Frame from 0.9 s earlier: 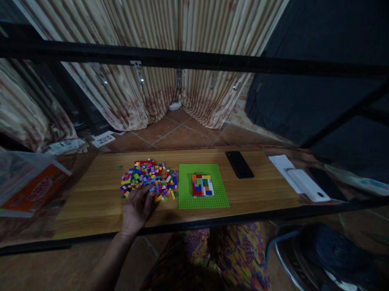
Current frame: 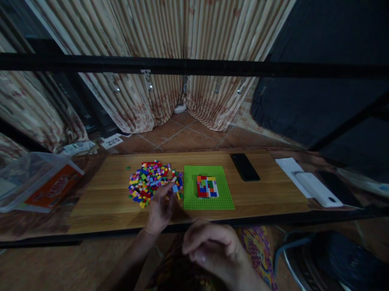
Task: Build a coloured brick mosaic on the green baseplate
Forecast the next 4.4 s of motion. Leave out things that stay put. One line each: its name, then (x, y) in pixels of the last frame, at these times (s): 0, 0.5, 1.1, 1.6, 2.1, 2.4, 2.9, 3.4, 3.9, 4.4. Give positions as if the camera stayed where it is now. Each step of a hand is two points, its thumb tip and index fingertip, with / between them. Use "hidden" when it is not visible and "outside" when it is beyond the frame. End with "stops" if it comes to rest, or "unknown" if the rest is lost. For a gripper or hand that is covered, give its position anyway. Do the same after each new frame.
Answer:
light blue brick: (175, 188) (199, 186) (204, 189) (199, 187) (201, 185) stops
dark blue brick: hidden hidden hidden hidden hidden hidden (179, 177) (179, 177) (180, 179) (204, 192)
left hand: (174, 195)/(175, 185) (198, 191)/(201, 184) (202, 192)/(205, 186) (197, 191)/(200, 185) (198, 189)/(202, 183) (195, 193)/(200, 183) (198, 194)/(200, 184) (188, 192)/(191, 179) (180, 184)/(179, 179) (202, 198)/(203, 191)

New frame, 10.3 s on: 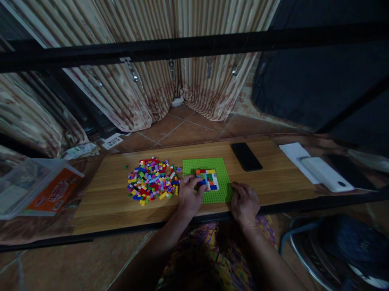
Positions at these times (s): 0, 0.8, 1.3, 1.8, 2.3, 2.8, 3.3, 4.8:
dark green brick: hidden hidden hidden hidden (170, 194) (178, 187) (196, 180) (197, 182)
left hand: (203, 186)/(203, 180) (204, 187)/(204, 183) (199, 192)/(200, 181) (174, 192)/(179, 184) (174, 195)/(179, 188) (183, 190)/(188, 184) (196, 181)/(206, 177) (209, 194)/(206, 180)

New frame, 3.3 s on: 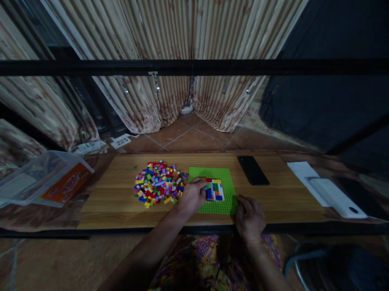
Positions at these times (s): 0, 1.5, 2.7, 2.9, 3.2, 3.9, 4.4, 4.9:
left hand: (202, 188)/(212, 185) (214, 204)/(212, 189) (211, 204)/(210, 188) (211, 204)/(210, 188) (211, 204)/(210, 189) (211, 204)/(209, 189) (206, 201)/(204, 186) (204, 200)/(203, 185)

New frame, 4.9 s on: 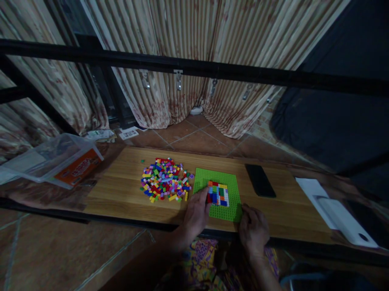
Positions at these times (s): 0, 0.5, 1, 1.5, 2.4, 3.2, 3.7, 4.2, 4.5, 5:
green baseplate with brick mosaic: (217, 194) (222, 197) (223, 191) (222, 208) stops
left hand: (208, 203)/(210, 188) (210, 201)/(213, 182) (222, 198)/(213, 179) (217, 205)/(222, 194) (211, 203)/(214, 197) (209, 208)/(213, 207) (148, 178)/(152, 173) (160, 169)/(158, 167) (160, 168)/(159, 167) (156, 173)/(160, 170)
right hand: (246, 213)/(243, 208) (246, 227)/(244, 220) (227, 229)/(225, 224) (234, 227)/(231, 223) (232, 197)/(229, 198) (225, 198)/(228, 198) stops

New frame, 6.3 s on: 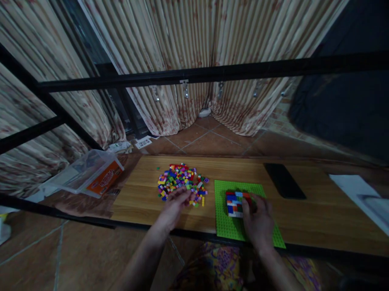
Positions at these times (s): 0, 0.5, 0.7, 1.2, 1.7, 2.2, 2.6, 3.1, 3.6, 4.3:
lime green brick: (188, 187) (209, 213) (205, 217) (190, 204) (219, 207) (233, 190) (232, 191) (228, 191) (227, 189) hidden
small purple brick: (193, 191) (213, 220) (209, 224) hidden hidden hidden hidden hidden hidden hidden
left hand: (192, 192)/(190, 193) (210, 220)/(208, 220) (207, 223)/(206, 224) (191, 207)/(192, 211) (219, 211)/(220, 216) (225, 196)/(226, 185) (226, 196)/(226, 184) (223, 196)/(225, 184) (223, 197)/(225, 185) (226, 201)/(229, 189)
right hand: (245, 201)/(248, 195) (214, 224)/(209, 217) (213, 228)/(207, 223) (210, 206)/(204, 201) (223, 211)/(219, 203) (234, 194)/(233, 190) (235, 194)/(232, 191) (230, 193)/(227, 190) (230, 192)/(225, 188) (233, 191)/(223, 185)

